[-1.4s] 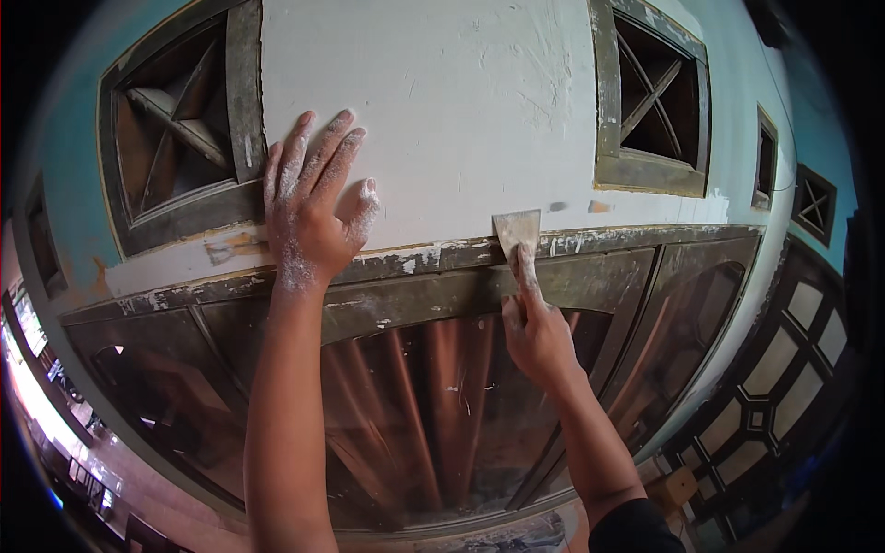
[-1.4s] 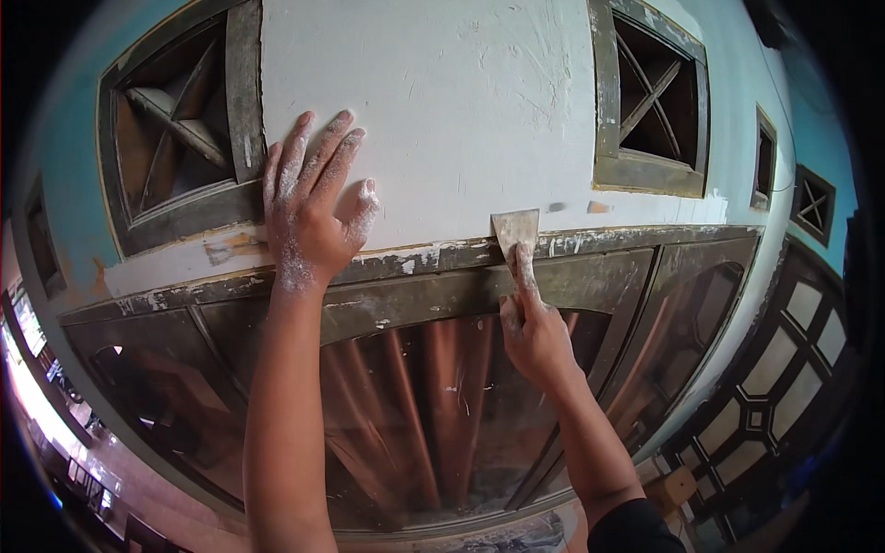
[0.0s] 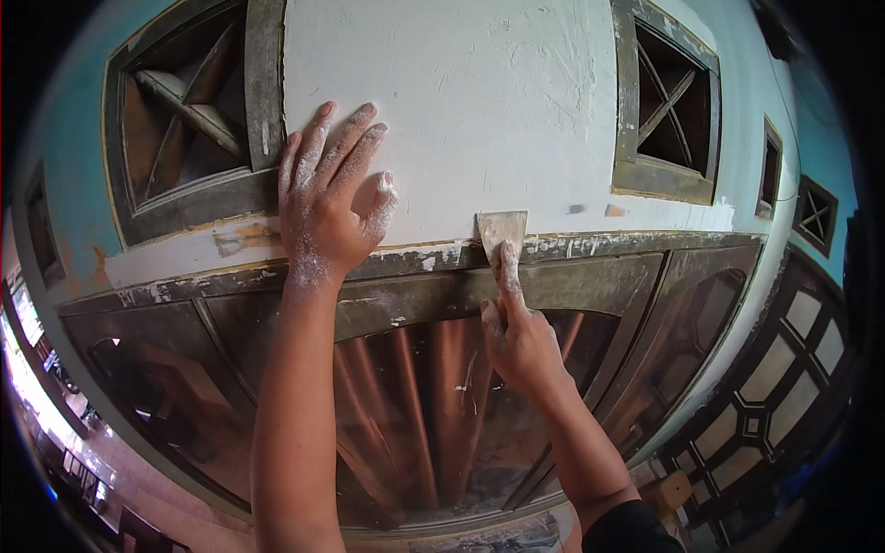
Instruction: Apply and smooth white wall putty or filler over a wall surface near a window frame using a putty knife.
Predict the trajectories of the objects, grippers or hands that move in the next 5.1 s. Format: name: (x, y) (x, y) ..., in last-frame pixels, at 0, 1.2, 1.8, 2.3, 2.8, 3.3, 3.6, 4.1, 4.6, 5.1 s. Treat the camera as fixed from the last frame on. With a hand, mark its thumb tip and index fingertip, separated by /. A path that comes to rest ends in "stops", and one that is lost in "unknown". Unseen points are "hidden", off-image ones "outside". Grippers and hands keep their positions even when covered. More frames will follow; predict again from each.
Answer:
metal putty knife: (503, 247) (494, 241) (505, 238) (524, 245) (535, 255) (545, 230) (546, 231) (548, 248) (557, 230) (566, 219)
right hand: (489, 319)/(513, 252) (478, 317)/(502, 247) (492, 304)/(516, 239) (512, 305)/(536, 241) (518, 310)/(543, 247) (528, 295)/(550, 235) (531, 296)/(547, 242) (534, 299)/(552, 245) (538, 295)/(556, 241) (548, 279)/(570, 224)

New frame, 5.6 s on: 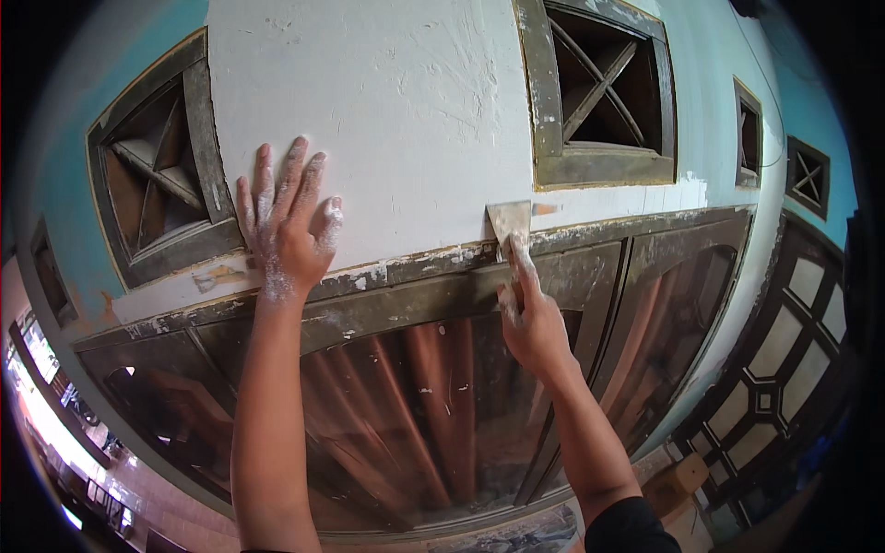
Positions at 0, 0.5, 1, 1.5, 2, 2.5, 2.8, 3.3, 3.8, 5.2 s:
metal putty knife: (513, 238) (523, 229) (533, 253) (547, 239) (555, 225) (564, 240) (566, 238) (573, 234) (578, 214) (595, 239)
left hand: (331, 202)/(321, 158) (401, 183)/(393, 139) (409, 188)/(397, 141) (409, 189)/(392, 137) unknown
right hand: (502, 287)/(515, 235) (515, 290)/(526, 236) (526, 301)/(535, 251) (537, 291)/(550, 242) (546, 283)/(562, 233) (553, 286)/(569, 238) (559, 283)/(575, 234) (561, 285)/(576, 236) (565, 273)/(579, 225) (579, 279)/(594, 236)

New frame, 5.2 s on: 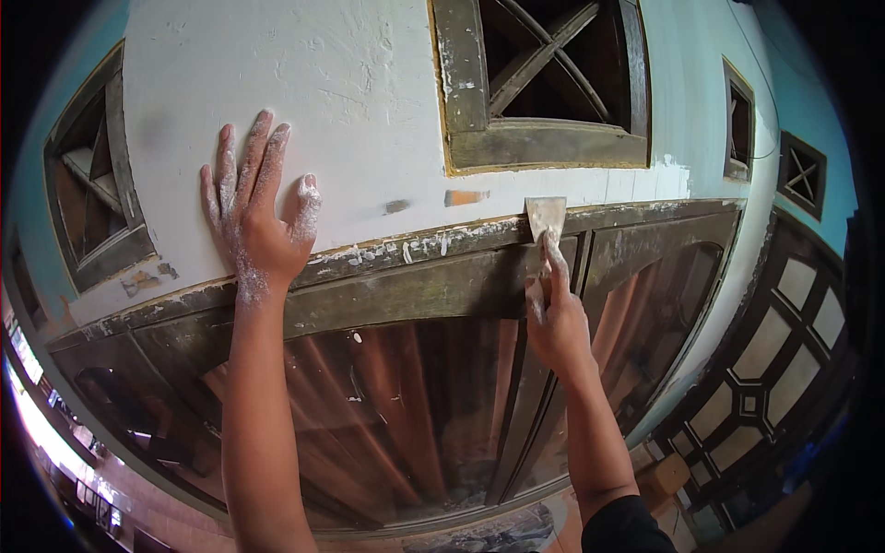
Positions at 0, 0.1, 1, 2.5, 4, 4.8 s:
metal putty knife: (548, 232) (549, 206) (569, 212) (601, 207) (549, 214) (529, 217)
right hand: (528, 279)/(546, 228) (532, 267)/(551, 215) (558, 266)/(571, 215) (591, 255)/(600, 216) (538, 276)/(548, 226) (516, 277)/(525, 223)

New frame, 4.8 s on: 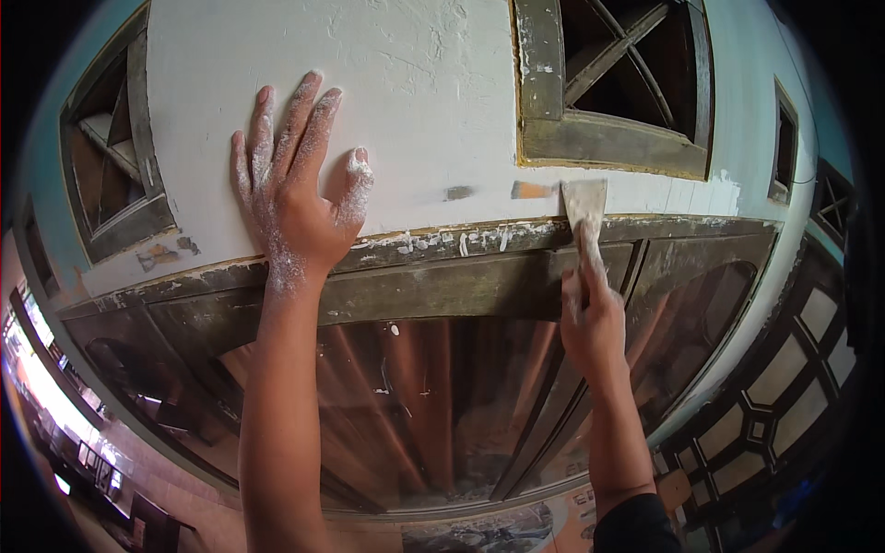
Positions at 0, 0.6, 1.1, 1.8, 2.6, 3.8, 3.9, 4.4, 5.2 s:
metal putty knife: (585, 218) (564, 221) (542, 237) (517, 220) (518, 234) (496, 248) (494, 205) (466, 239) (434, 235)
left hand: (353, 154)/(338, 96) (355, 153)/(341, 97) (353, 153)/(342, 99) (283, 171)/(278, 114) (261, 176)/(250, 125) stops
right hand: (566, 280)/(581, 225) (553, 289)/(560, 232) (530, 296)/(542, 238) (503, 283)/(515, 225) (503, 283)/(517, 220) (481, 295)/(489, 235) (476, 283)/(486, 219) (452, 294)/(460, 232) (427, 299)/(437, 234)

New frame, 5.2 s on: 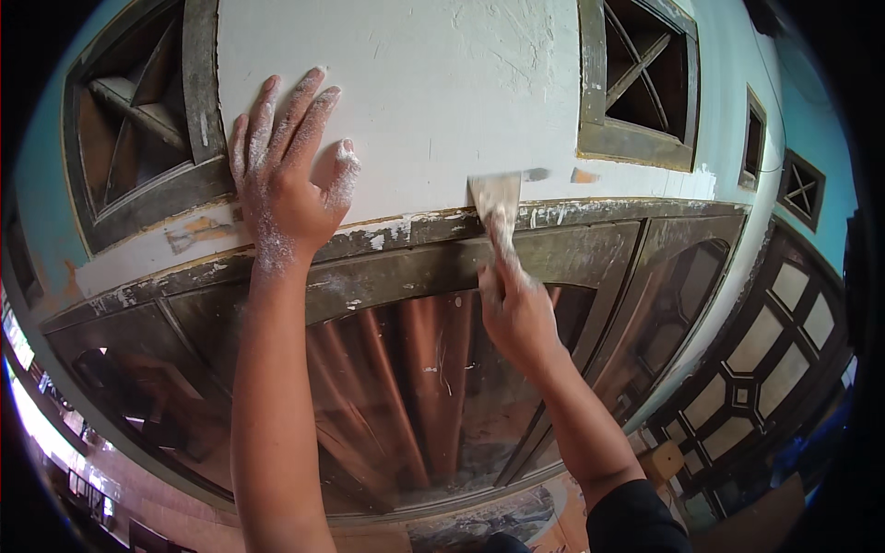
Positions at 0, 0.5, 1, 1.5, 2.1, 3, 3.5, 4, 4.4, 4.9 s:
metal putty knife: (496, 213) (491, 193) (481, 199) (469, 230) (462, 225) (469, 206) (489, 204) (502, 202) (516, 183) (539, 184)
right hand: (490, 270)/(500, 211) (483, 274)/(489, 212) (468, 274)/(479, 204) (464, 294)/(466, 229) (459, 289)/(462, 224) (465, 278)/(472, 213) (476, 269)/(489, 200) (491, 258)/(505, 192) (512, 246)/(515, 185) (534, 232)/(539, 175)

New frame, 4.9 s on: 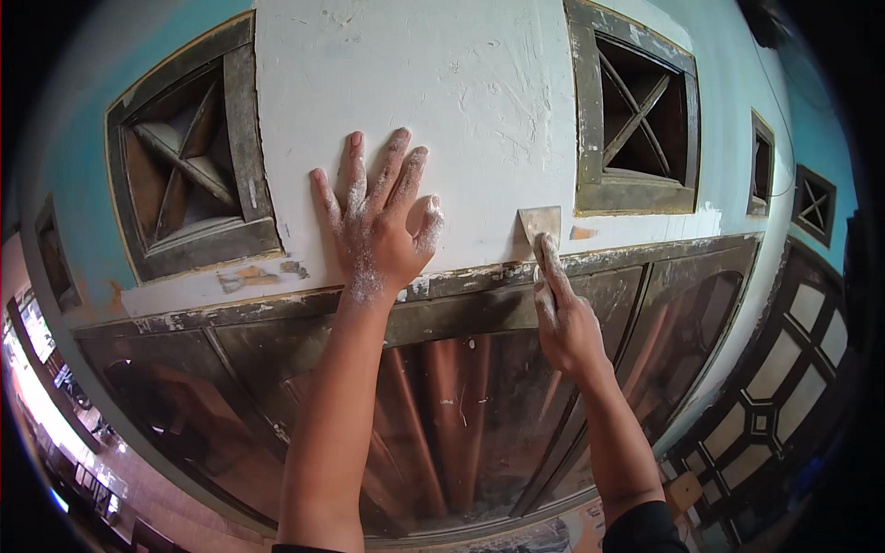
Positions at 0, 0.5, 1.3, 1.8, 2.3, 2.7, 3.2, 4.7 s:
metal putty knife: (543, 239) (557, 220) (558, 231) (564, 238) (561, 203) (565, 233) (567, 206) (552, 219)
right hand: (538, 283)/(544, 230) (549, 282)/(556, 226) (549, 282)/(559, 227) (559, 284)/(566, 232) (556, 264)/(562, 210) (561, 268)/(568, 217) (559, 259)/(566, 209) (545, 275)/(552, 225)

